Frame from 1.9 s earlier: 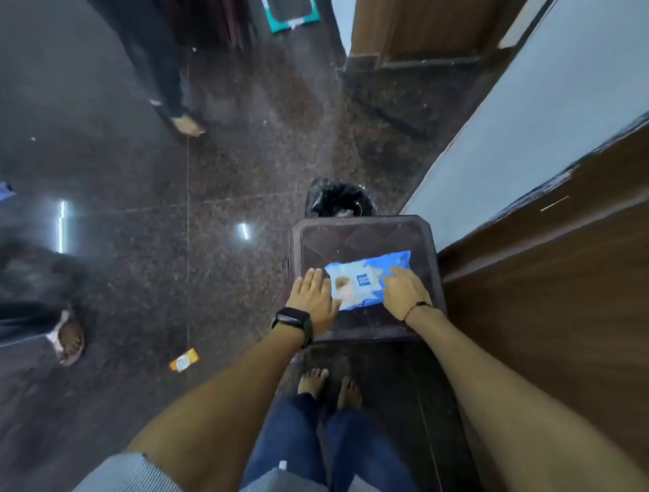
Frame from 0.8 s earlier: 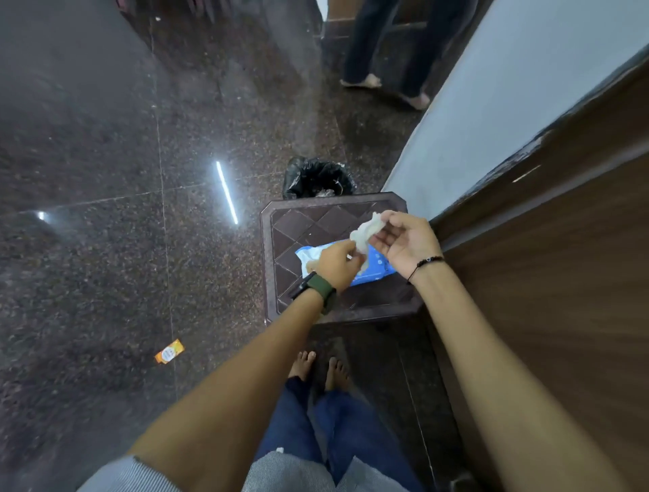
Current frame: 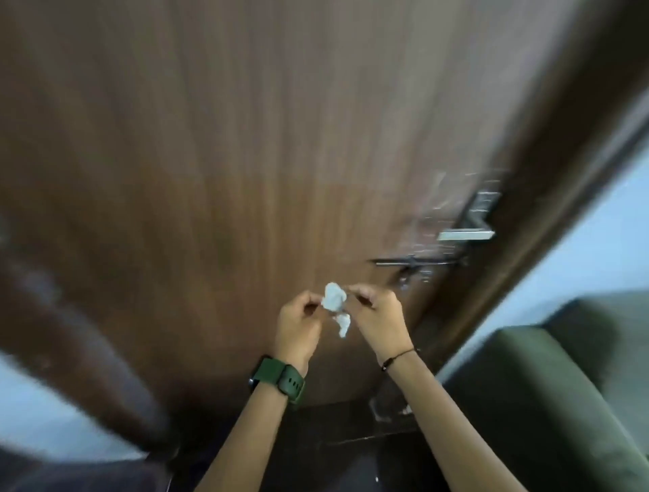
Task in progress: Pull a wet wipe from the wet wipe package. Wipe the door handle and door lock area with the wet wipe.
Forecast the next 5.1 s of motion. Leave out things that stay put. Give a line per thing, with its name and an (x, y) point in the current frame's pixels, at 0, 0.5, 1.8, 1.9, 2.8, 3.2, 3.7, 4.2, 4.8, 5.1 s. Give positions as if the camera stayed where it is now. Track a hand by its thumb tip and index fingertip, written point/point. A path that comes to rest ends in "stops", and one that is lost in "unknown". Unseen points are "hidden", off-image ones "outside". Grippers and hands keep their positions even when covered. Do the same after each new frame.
white wet wipe: (336, 303) (496, 212) (475, 225) (471, 219) (475, 220) (479, 225) (466, 225) (469, 227) (476, 233) (475, 215)
metal lever door handle: (469, 233) (481, 227) (463, 225) (463, 227) (464, 230) (470, 230) (471, 229) (470, 230) (468, 232) (463, 234)
left hand: (333, 309)/(334, 311) (440, 244)/(447, 235) (444, 230)/(448, 233) (444, 230)/(447, 233) (445, 229)/(447, 228) (446, 230)/(450, 229) (445, 228)/(447, 226) stops
right hand: (342, 298)/(332, 296) (505, 222)/(502, 212) (489, 233)/(477, 231) (487, 218)/(479, 220) (492, 221)/(481, 217) (496, 227)/(483, 220) (499, 232)/(478, 226) (494, 242)/(471, 233) (481, 243)/(484, 236) (484, 214)/(481, 204)

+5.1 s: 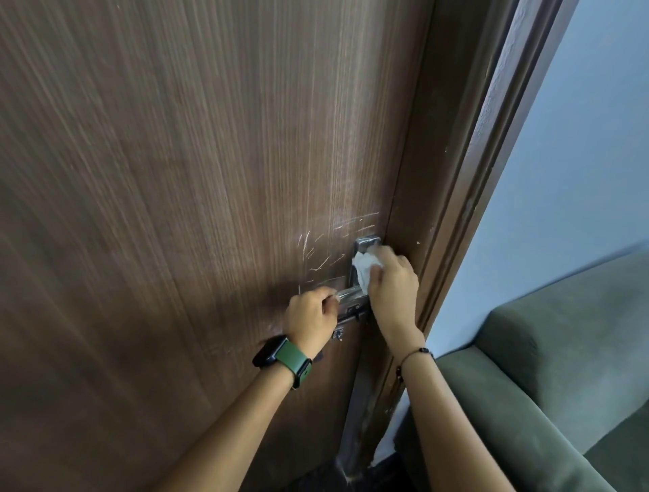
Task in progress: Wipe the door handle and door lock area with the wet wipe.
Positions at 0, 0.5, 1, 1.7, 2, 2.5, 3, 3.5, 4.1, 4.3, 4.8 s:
white wet wipe: (364, 268) (355, 295) (347, 297) (334, 296) (368, 289) (378, 290) (335, 299) (320, 304) (321, 295) (318, 299) (319, 305)
left hand: (332, 292)/(336, 286) (334, 293)/(338, 287) (308, 277)/(336, 292) (323, 295)/(337, 295) (327, 298)/(337, 291) (325, 307)/(336, 292) (314, 301)/(324, 280) (299, 297)/(316, 282) (296, 302)/(318, 286) (296, 304)/(317, 293) (297, 307)/(318, 302)
right hand: (373, 264)/(368, 253) (361, 299)/(356, 287) (354, 296)/(349, 291) (340, 304)/(336, 290) (384, 294)/(375, 278) (390, 297)/(383, 293) (341, 312)/(335, 296) (319, 311)/(317, 299) (326, 291)/(312, 293) (323, 291)/(307, 304) (314, 305)/(305, 312)

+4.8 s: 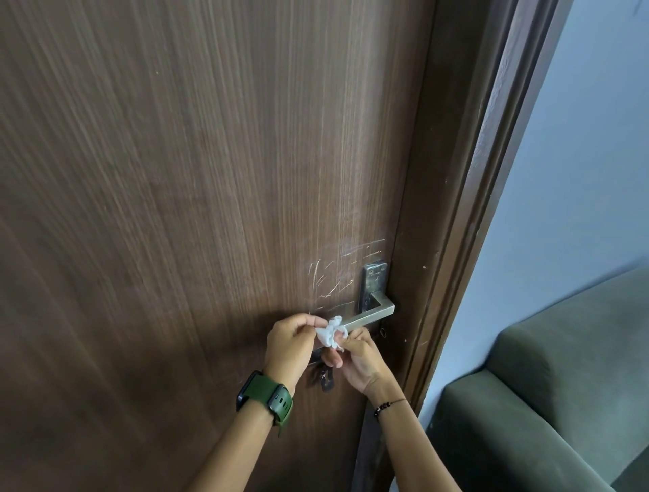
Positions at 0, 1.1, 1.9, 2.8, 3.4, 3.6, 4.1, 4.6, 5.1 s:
white wet wipe: (332, 332) (363, 316) (377, 285) (379, 276) (373, 285) (370, 274) (381, 260) (368, 268) (365, 269)
left hand: (309, 334)/(331, 328) (340, 318)/(341, 316) stops
right hand: (326, 332)/(318, 339) (361, 332)/(363, 322) (379, 293)/(373, 290) (386, 281)/(380, 286) (380, 289)/(377, 295) (381, 281)/(376, 288) (389, 268)/(385, 255) (383, 278)/(376, 269) (379, 283)/(366, 276)

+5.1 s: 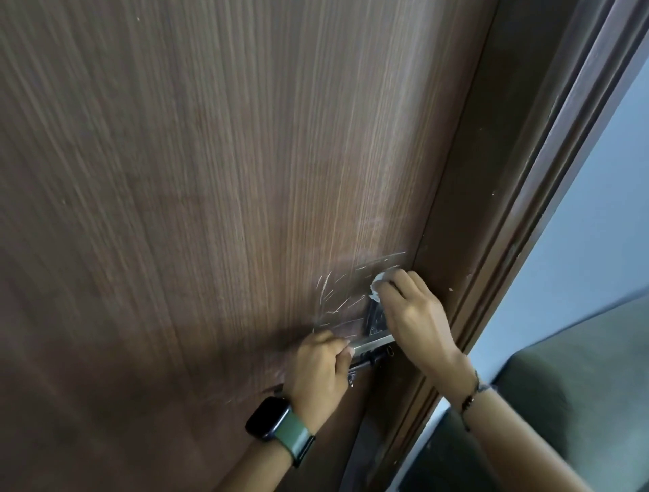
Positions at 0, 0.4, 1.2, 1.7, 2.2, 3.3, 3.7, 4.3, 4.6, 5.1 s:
white wet wipe: (379, 283) (389, 288) (398, 299) (381, 340) (373, 323) (382, 343) (377, 342) (368, 341) (364, 340) (364, 316)
right hand: (394, 300)/(380, 291) (395, 334)/(390, 336) (411, 309)/(402, 301) (404, 323)/(382, 329) (368, 331)/(373, 326) (383, 341)/(373, 340) (384, 341)/(381, 336) (377, 349)/(371, 338) (365, 345)/(370, 337) (364, 326)/(373, 326)

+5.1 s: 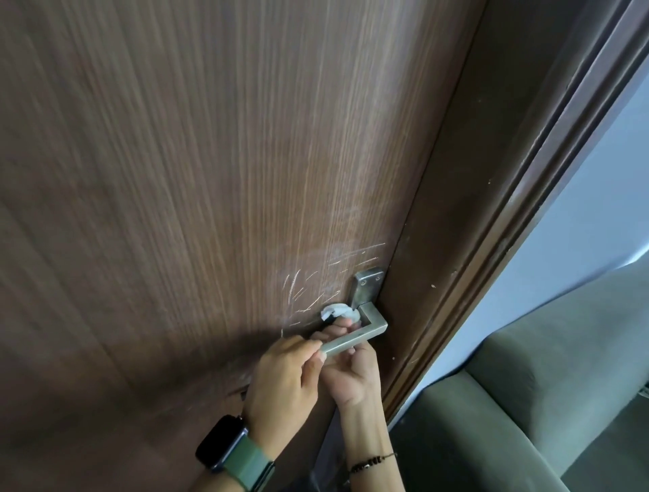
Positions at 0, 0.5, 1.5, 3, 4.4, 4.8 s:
white wet wipe: (340, 312) (353, 304) (381, 285) (361, 294) (379, 316) (363, 274)
brown wooden door: (203, 233) (203, 233) (203, 233) (203, 233) (230, 241) (208, 208)
metal lever door handle: (352, 338) (353, 340) (345, 344) (335, 351) (353, 315) (332, 288)
left hand: (321, 350)/(323, 344) (321, 347)/(323, 341) (319, 345)/(322, 335) (309, 364)/(328, 338) (358, 312)/(347, 336) (339, 286)/(323, 295)
right hand: (340, 322)/(349, 325) (345, 346)/(338, 343) (383, 304)/(377, 278) (352, 340)/(349, 320) (365, 322)/(368, 309) (345, 291)/(352, 269)

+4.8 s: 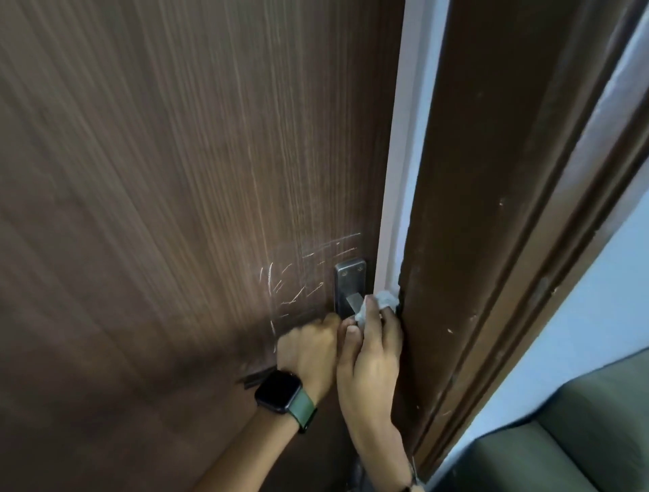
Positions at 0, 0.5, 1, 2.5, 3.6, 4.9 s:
white wet wipe: (377, 304) (369, 273) (363, 250) (353, 263) (357, 256) (385, 348)
brown wooden door: (191, 241) (216, 195) (246, 178) (230, 167) (216, 175) (227, 197)
metal lever door handle: (346, 318) (341, 299) (341, 293) (335, 285) (336, 282) (361, 330)
left hand: (352, 316)/(337, 325) (342, 318)/(327, 326) (339, 292)/(329, 303) (332, 282)/(323, 294) (333, 283)/(323, 295) (354, 352)/(338, 369)
right hand: (354, 324)/(367, 297) (357, 268)/(336, 294) (359, 237)/(351, 227) (349, 236)/(336, 242) (349, 261)/(347, 259) (363, 363)/(362, 359)

